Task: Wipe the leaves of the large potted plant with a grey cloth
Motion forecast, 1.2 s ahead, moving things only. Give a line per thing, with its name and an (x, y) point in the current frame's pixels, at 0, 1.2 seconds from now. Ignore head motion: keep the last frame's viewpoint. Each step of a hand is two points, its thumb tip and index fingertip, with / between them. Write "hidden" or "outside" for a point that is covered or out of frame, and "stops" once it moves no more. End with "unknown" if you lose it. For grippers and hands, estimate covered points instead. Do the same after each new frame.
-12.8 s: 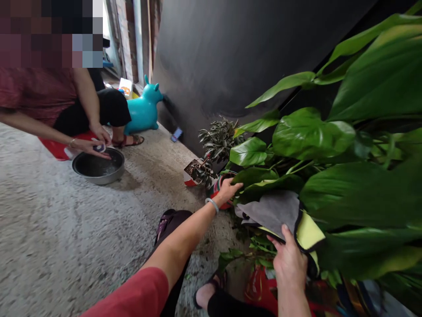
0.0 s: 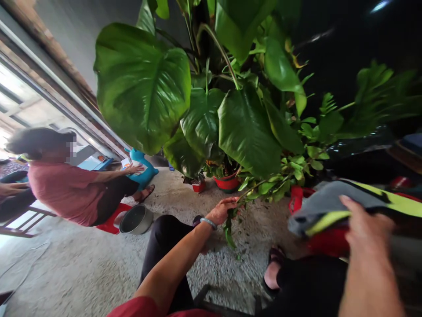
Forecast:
grey and yellow cloth: (343, 210) (316, 192)
right hand: (341, 194)/(350, 201) (295, 193)/(304, 201)

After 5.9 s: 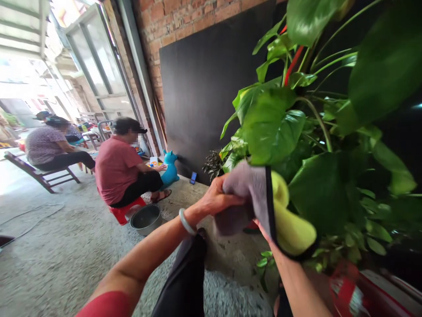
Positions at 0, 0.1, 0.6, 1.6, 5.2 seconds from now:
grey and yellow cloth: (264, 204) (273, 165) (279, 171) (249, 247) (247, 216)
left hand: (244, 202)/(243, 192) (254, 186)/(255, 174) (256, 191)/(259, 176) (255, 237)/(255, 234) (244, 203)/(251, 193)

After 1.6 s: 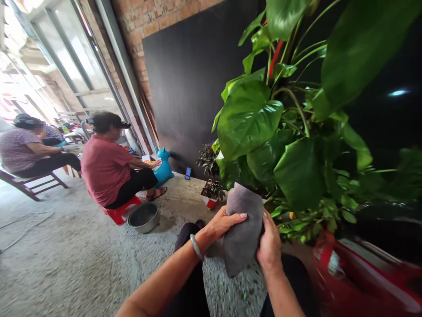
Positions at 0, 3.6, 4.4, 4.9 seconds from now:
grey and yellow cloth: (243, 225) (240, 198) (255, 185) (287, 220)
left hand: (247, 215)/(247, 214) (236, 187)/(242, 177) (242, 191)/(246, 189) (272, 210)/(286, 203)
right hand: (263, 212)/(256, 206) (305, 217)/(314, 219) (301, 218)/(311, 224) (298, 217)/(296, 220)

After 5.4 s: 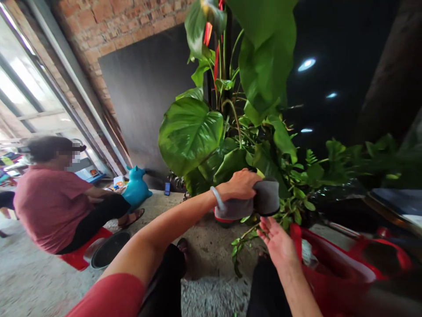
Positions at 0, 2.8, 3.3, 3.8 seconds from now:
grey and yellow cloth: (256, 199) (234, 148) (217, 177) (203, 225)
left hand: (253, 190)/(258, 187) (210, 173)/(222, 160) (203, 194)/(207, 181) (192, 221)/(200, 221)
right hand: (271, 221)/(269, 219) (267, 210)/(266, 214) (272, 211)/(270, 213) (272, 212)/(271, 213)

